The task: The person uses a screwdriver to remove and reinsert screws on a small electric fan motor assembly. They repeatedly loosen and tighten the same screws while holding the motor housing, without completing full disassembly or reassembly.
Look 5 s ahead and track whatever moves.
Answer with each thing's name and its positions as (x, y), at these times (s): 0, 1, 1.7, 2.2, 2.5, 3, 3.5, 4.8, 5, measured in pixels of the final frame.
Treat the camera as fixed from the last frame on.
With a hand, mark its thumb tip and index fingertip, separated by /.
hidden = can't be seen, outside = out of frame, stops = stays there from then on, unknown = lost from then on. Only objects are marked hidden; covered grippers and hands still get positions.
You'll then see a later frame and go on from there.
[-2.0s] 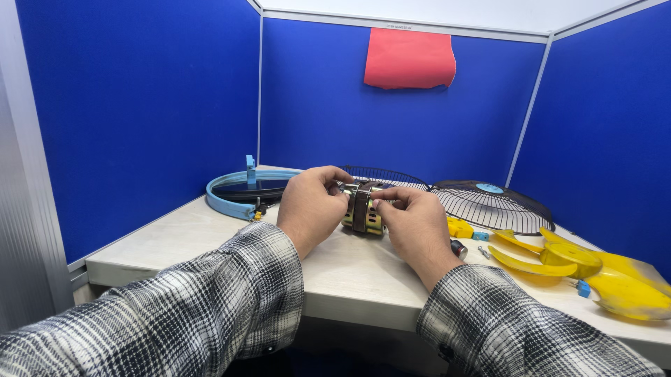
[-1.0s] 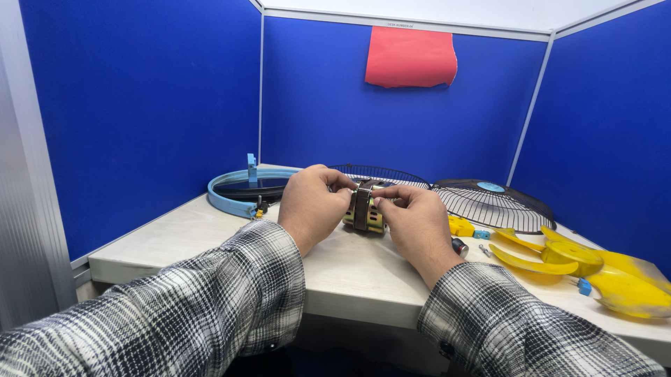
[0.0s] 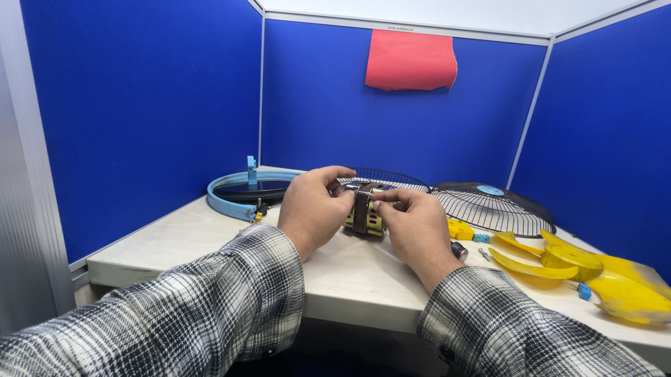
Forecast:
red and black screwdriver: (457, 250) (457, 250) (457, 250) (457, 250) (457, 250) (413, 232) (435, 204) (429, 217) (429, 217)
left hand: (350, 194)/(354, 181) (351, 191)/(347, 210) (355, 191)/(353, 197) (355, 188)/(351, 193) (354, 193)/(346, 209) (385, 212)/(339, 178) (364, 210)/(345, 191) (360, 203)/(342, 191) (359, 204)/(341, 194)
right hand: (377, 206)/(374, 205) (377, 205)/(374, 202) (377, 205)/(374, 204) (378, 205)/(374, 203) (377, 206)/(374, 205) (415, 248)/(431, 229) (452, 204)/(451, 213) (454, 200)/(454, 201) (453, 199)/(455, 201)

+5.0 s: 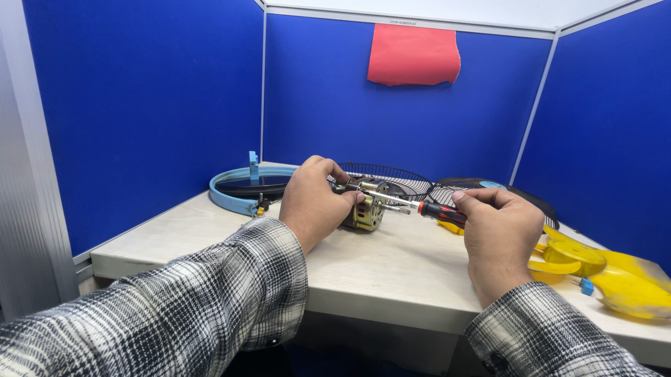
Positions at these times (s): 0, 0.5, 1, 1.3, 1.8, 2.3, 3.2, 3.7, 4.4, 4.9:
red and black screwdriver: (432, 209) (432, 210) (432, 208) (433, 209) (424, 207) (428, 193) (420, 194) (416, 207) (410, 214) (404, 212)
left hand: (361, 196)/(343, 187) (360, 195)/(342, 190) (361, 195)/(342, 191) (362, 195)/(342, 191) (353, 193)/(335, 186) stops
right hand: (457, 192)/(458, 194) (456, 193)/(457, 196) (457, 192)/(457, 191) (459, 193)/(459, 194) (464, 207)/(473, 182) (463, 174)/(471, 189) (439, 193)/(450, 193) (422, 223)/(439, 227) (420, 213)/(437, 240) (405, 216)/(411, 230)

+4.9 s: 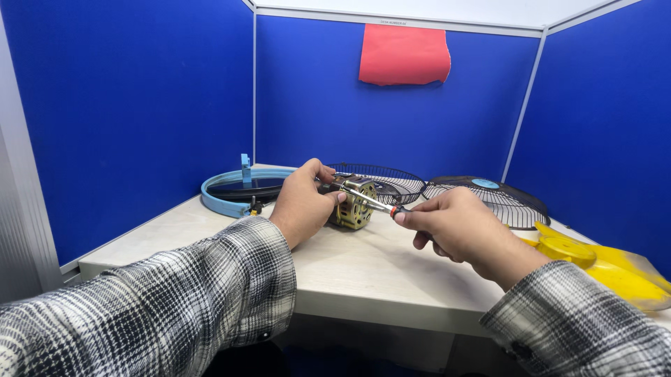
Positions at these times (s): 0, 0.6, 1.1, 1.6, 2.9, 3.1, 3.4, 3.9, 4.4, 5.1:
small metal fan motor: (350, 204) (347, 203) (344, 201) (346, 203) (345, 201) (344, 201) (343, 202) (341, 202) (336, 203) (349, 201)
red and black screwdriver: (397, 212) (392, 203) (389, 219) (378, 213) (385, 228) (390, 227) (389, 230) (399, 205) (398, 222) (385, 231)
left hand: (343, 194)/(331, 185) (371, 206)/(312, 169) (356, 215)/(328, 192) (356, 217)/(325, 189) (354, 217)/(323, 190) (355, 219)/(325, 192) (356, 218)/(327, 194) (359, 207)/(330, 186) (359, 195)/(307, 150) (371, 204)/(345, 167)
right hand: (398, 216)/(405, 230) (395, 209)/(407, 210) (384, 208)/(385, 236) (372, 221)/(387, 228) (373, 212)/(372, 233) (386, 210)/(379, 231) (383, 208)/(371, 235) (394, 217)/(396, 213) (399, 236)/(404, 226) (388, 238)/(392, 231)

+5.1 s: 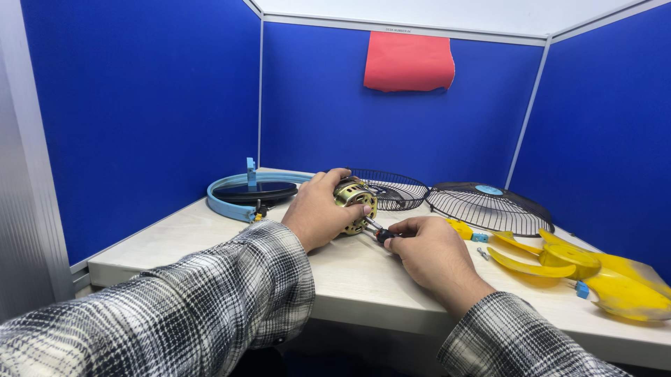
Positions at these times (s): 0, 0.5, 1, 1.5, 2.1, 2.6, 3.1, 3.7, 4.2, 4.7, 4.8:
small metal fan motor: (350, 206) (354, 208) (352, 209) (353, 210) (353, 210) (365, 218) stops
long silver screw: (482, 253) (482, 253) hidden hidden (394, 193) (360, 196) (368, 194) stops
left hand: (371, 210)/(346, 173) (368, 206)/(339, 180) (362, 206)/(335, 186) (364, 207)/(336, 186) (374, 214)/(337, 189) (366, 205)/(364, 194) (365, 196)/(364, 195) stops
right hand: (388, 244)/(391, 236) (410, 225)/(411, 232) (461, 244)/(465, 239) (475, 252)/(480, 247) (397, 182)/(399, 182) (373, 191)/(373, 200) (382, 192)/(378, 196) (377, 198)/(376, 200) (377, 196)/(378, 196) (377, 196)/(374, 204) (379, 197)/(377, 206)

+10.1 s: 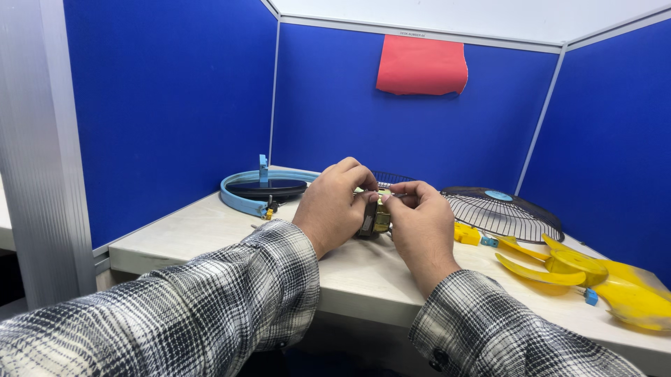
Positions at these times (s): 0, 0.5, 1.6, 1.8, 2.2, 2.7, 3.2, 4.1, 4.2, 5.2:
right hand: (386, 195)/(391, 194) (389, 197)/(388, 211) (387, 195)/(389, 207) (386, 194)/(387, 199) (386, 194)/(390, 199) (386, 193)/(390, 200) (386, 195)/(388, 204) (387, 196)/(390, 197) (388, 192)/(387, 201) (389, 193)/(385, 202)

